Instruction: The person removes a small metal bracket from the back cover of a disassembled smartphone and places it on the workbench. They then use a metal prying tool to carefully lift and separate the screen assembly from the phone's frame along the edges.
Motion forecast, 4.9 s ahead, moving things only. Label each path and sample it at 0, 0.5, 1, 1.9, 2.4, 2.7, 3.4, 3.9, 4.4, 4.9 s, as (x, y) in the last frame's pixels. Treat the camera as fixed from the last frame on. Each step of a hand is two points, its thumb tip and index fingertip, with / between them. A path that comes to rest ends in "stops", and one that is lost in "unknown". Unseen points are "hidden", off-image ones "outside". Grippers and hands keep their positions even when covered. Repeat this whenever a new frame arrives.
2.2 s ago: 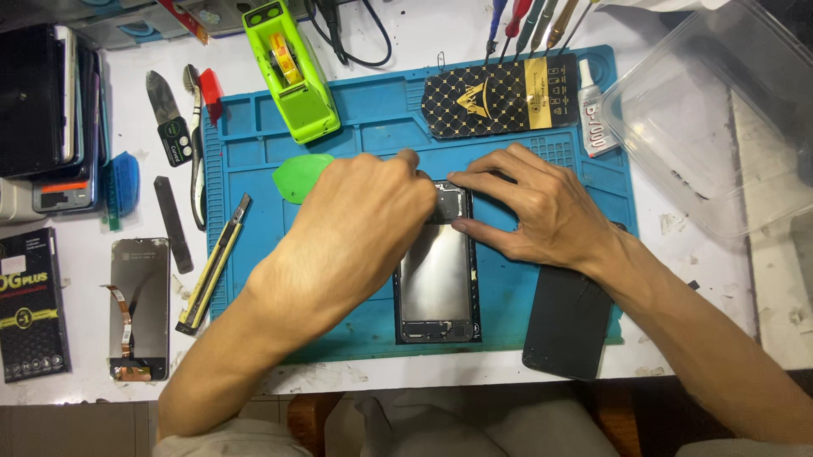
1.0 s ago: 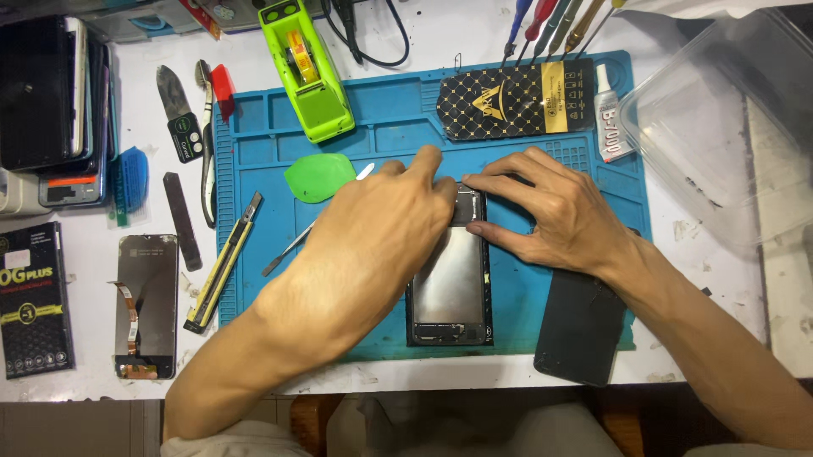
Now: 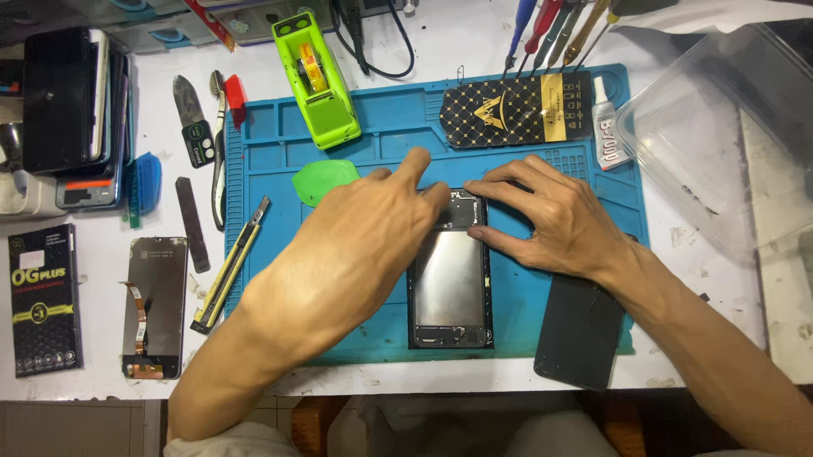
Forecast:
small silver precision screwdriver: hidden (445, 199) (429, 172) (406, 188) hidden hidden hidden hidden hidden hidden
left hand: (377, 231)/(417, 219) (440, 197)/(417, 192) (409, 177)/(389, 173) (365, 185)/(376, 183) (401, 211)/(434, 208) (424, 212)/(445, 212) (487, 214)/(490, 233) (480, 201)/(476, 214) (475, 217)/(467, 225) (478, 256)/(482, 207)
right hand: (471, 227)/(468, 184) (470, 227)/(470, 186) (492, 197)/(489, 184) (477, 195)/(475, 174) (499, 211)/(507, 200) (500, 213)/(507, 200) (513, 226)/(538, 226) (478, 260)/(514, 215) stops

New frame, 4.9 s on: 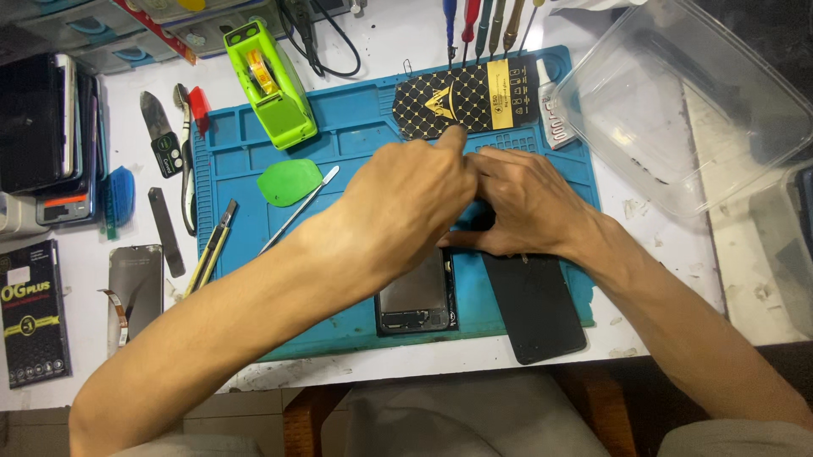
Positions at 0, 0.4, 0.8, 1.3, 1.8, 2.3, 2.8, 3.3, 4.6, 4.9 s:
small silver precision screwdriver: hidden hidden hidden (424, 187) (406, 196) (339, 166) (376, 191) (396, 184) hidden hidden
left hand: (439, 240)/(437, 192) (438, 233)/(440, 200) (436, 242)/(435, 197) (401, 189)/(394, 187) (395, 204)/(370, 196) (330, 170)/(301, 181) (368, 190)/(347, 188) (392, 183)/(369, 182) (437, 165)/(444, 143) (445, 152)/(443, 165)
right hand: (437, 239)/(472, 196) (439, 238)/(466, 194) (438, 243)/(468, 194) (434, 239)/(438, 180) (442, 204)/(444, 197) (393, 148)/(384, 131) (438, 220)/(430, 165) (430, 232)/(428, 172) (434, 234)/(441, 173) (434, 232)/(448, 177)

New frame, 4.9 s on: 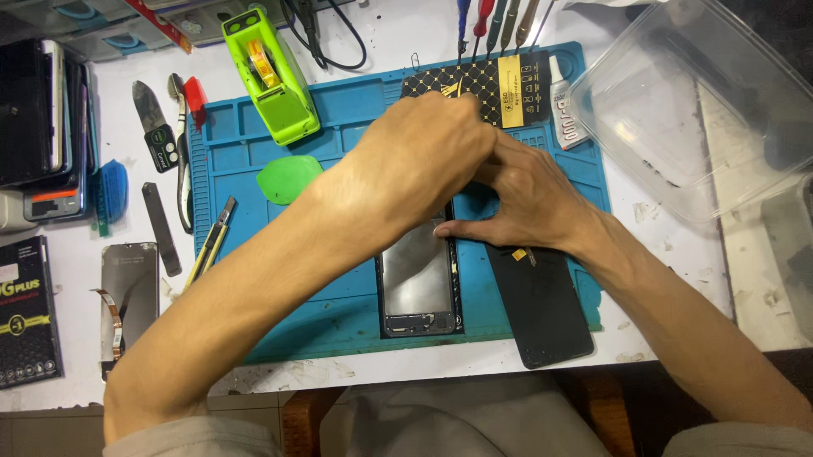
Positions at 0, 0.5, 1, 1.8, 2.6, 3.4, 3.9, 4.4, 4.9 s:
small silver precision screwdriver: hidden hidden hidden hidden hidden (371, 161) (307, 131) (388, 305) (362, 325)
left hand: (452, 151)/(450, 165) (440, 151)/(438, 164) (441, 148)/(440, 165) (427, 164)/(455, 157) (412, 159)/(424, 160) (357, 162)/(353, 168) (296, 131)/(292, 139) (380, 305)/(342, 309) (350, 330)/(317, 337)
right hand: (440, 234)/(455, 177) (439, 234)/(447, 178) (438, 233)/(449, 177) (439, 234)/(458, 183) (435, 229)/(454, 185) (448, 170)/(442, 174) (392, 141)/(377, 130) (455, 323)/(408, 229) (450, 330)/(400, 244)

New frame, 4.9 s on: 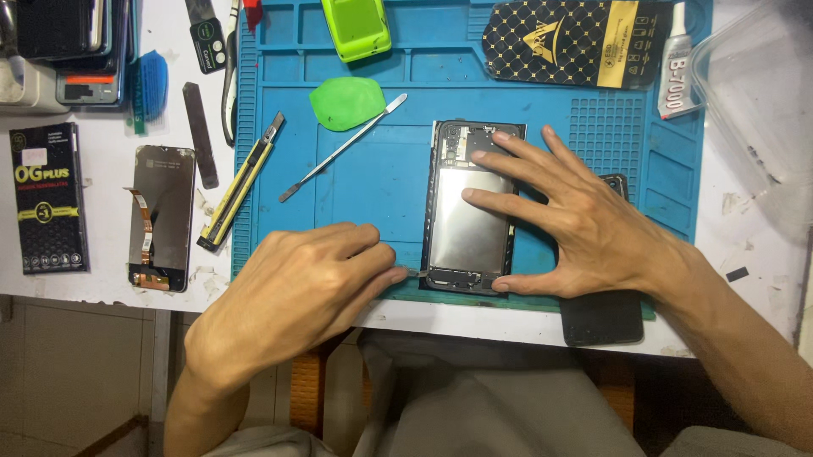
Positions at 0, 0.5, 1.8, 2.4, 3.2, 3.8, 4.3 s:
small silver precision screwdriver: (414, 273) (417, 269) hidden hidden hidden hidden (442, 192)
left hand: (401, 276)/(365, 277) (406, 270)/(370, 275) (425, 282)/(429, 299) (412, 263)/(420, 288) (430, 267)/(441, 285) (425, 259)/(430, 268) (442, 199)/(415, 185)
right hand: (496, 294)/(467, 194) (495, 292)/(466, 197) (497, 293)/(467, 199) (498, 293)/(465, 203) (497, 294)/(465, 202) (497, 294)/(466, 200) (494, 240)/(502, 206)

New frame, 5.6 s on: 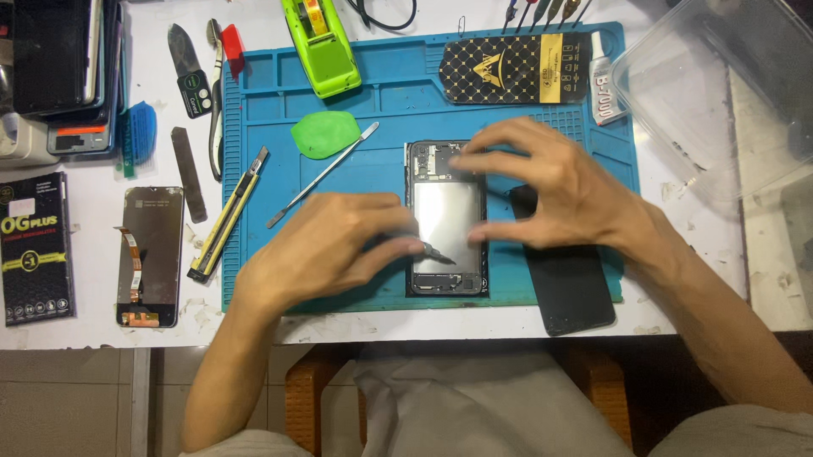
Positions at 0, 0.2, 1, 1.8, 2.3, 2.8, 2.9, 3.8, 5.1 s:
small silver precision screwdriver: (429, 251) (436, 267) (435, 269) hidden hidden hidden hidden hidden (443, 216)
left hand: (419, 246)/(406, 245) (427, 262)/(396, 260) (424, 269)/(398, 268) (462, 288)/(464, 307) (471, 286)/(470, 292) (478, 272)/(477, 271) (473, 283)/(466, 285) (470, 272)/(470, 279) (440, 228)/(405, 214)
right hand: (475, 243)/(457, 165) (470, 294)/(434, 205) (468, 295)/(432, 209) (477, 282)/(434, 213) (486, 266)/(434, 210) (483, 275)/(433, 214) (480, 264)/(434, 212) (483, 274)/(434, 213) (470, 228)/(470, 215)

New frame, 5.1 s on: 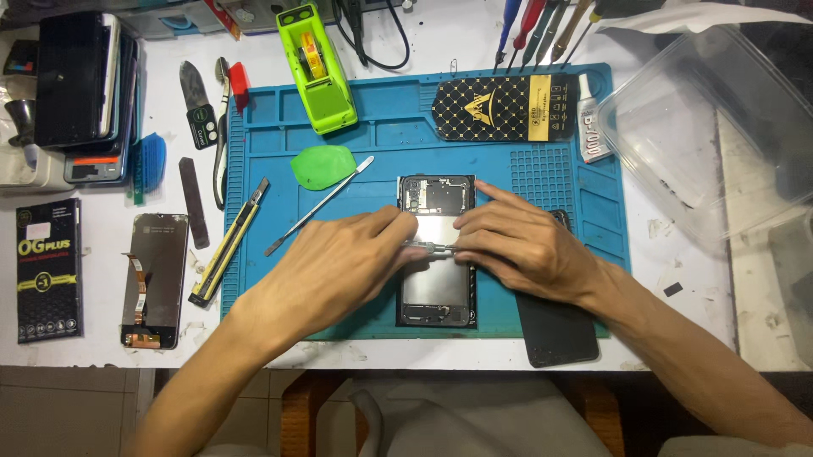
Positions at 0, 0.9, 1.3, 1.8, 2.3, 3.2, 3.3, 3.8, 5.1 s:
small silver precision screwdriver: (429, 249) (378, 192) (364, 185) (366, 186) (375, 251) hidden hidden hidden hidden
left hand: (425, 261)/(393, 246) (365, 192)/(358, 195) (348, 185)/(341, 188) (348, 184)/(341, 190) (374, 246)/(370, 250) (368, 312)/(373, 333) (403, 337)/(397, 350) (397, 321)/(408, 334) (394, 322)/(404, 332)
right hand: (456, 261)/(456, 248) (452, 196)/(435, 165) (425, 156)/(404, 162) (429, 139)/(412, 138) (443, 274)/(434, 223) (439, 335)/(404, 268) stops

